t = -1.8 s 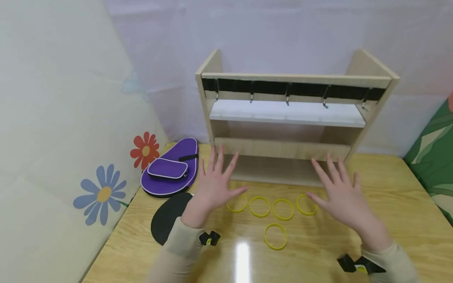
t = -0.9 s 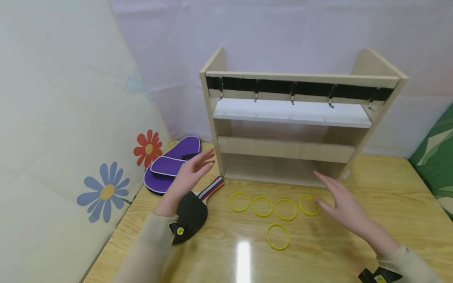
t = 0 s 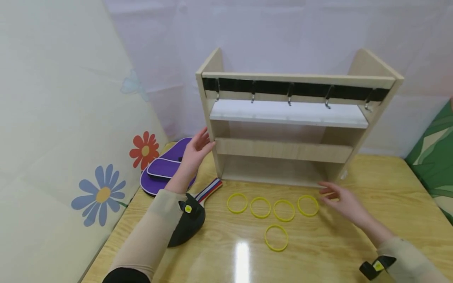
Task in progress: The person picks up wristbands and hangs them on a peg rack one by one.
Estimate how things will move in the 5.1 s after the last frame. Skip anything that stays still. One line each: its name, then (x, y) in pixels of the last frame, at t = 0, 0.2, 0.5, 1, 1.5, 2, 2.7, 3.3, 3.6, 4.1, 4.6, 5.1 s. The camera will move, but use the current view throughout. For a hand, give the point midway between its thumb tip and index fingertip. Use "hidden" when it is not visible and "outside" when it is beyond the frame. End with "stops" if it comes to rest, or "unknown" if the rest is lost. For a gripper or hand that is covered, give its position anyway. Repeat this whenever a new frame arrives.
yellow wristband: (308, 205) (308, 205) (308, 205) (308, 205) (308, 205) (306, 206) (306, 198) (300, 187) (293, 183) (277, 162) (256, 142) (231, 119)
right hand: (303, 190) (303, 191) (300, 194) (296, 197) (296, 199) (297, 199) (298, 191) (294, 181) (288, 177) (273, 157) (254, 140) (230, 121)

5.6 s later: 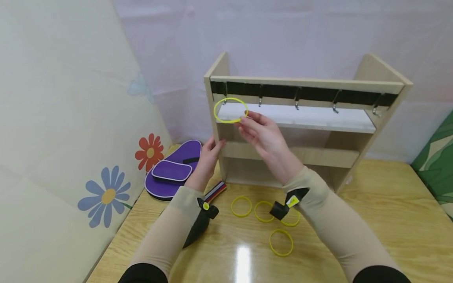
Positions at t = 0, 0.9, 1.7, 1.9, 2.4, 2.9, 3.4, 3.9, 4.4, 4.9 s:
right hand: (229, 117) (221, 126) (228, 137) (235, 146) (255, 166) (270, 181) (278, 194) (278, 200) (278, 203) (278, 204)

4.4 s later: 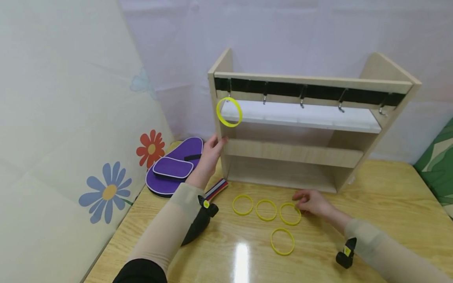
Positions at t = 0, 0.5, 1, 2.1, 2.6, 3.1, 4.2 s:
yellow wristband: (290, 214) (290, 213) (290, 208) (290, 186) (285, 171) (280, 153) (266, 111)
right hand: (279, 202) (279, 203) (282, 200) (284, 181) (280, 167) (276, 151) (261, 119)

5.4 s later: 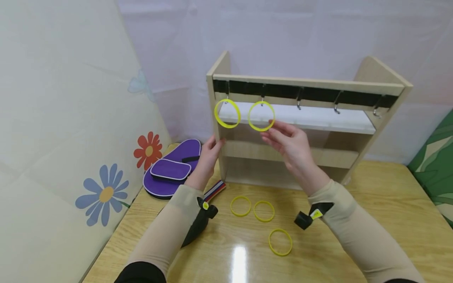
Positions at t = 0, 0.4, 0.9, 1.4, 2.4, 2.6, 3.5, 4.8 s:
yellow wristband: (264, 211) (264, 211) (264, 211) (264, 211) (264, 211) (264, 211) (265, 211) (279, 192)
right hand: (254, 125) (255, 132) (257, 152) (260, 170) (260, 194) (259, 197) (255, 203) (270, 185)

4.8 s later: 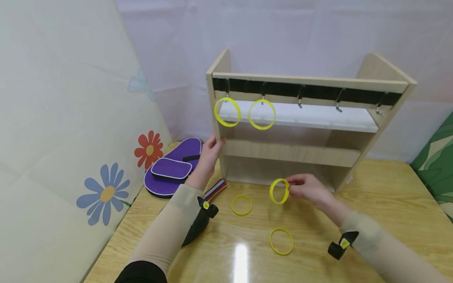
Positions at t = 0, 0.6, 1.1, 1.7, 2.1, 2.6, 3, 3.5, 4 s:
yellow wristband: (280, 191) (292, 165) (297, 145) (304, 116) (301, 116) (298, 118) stops
right hand: (271, 184) (286, 161) (291, 143) (295, 120) (293, 121) (289, 124) (288, 125) (288, 140) (279, 165)

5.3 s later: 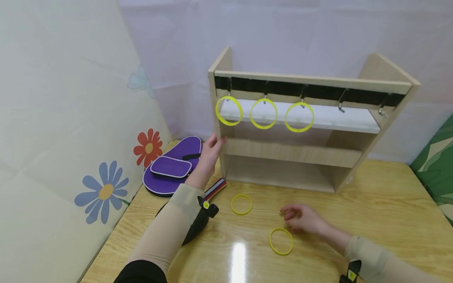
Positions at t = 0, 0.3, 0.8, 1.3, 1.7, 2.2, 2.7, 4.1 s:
yellow wristband: (282, 241) (282, 241) (282, 241) (283, 240) (284, 235) (290, 224) (299, 207) (335, 151)
right hand: (268, 216) (266, 219) (265, 225) (267, 225) (270, 221) (279, 210) (287, 199) (328, 151)

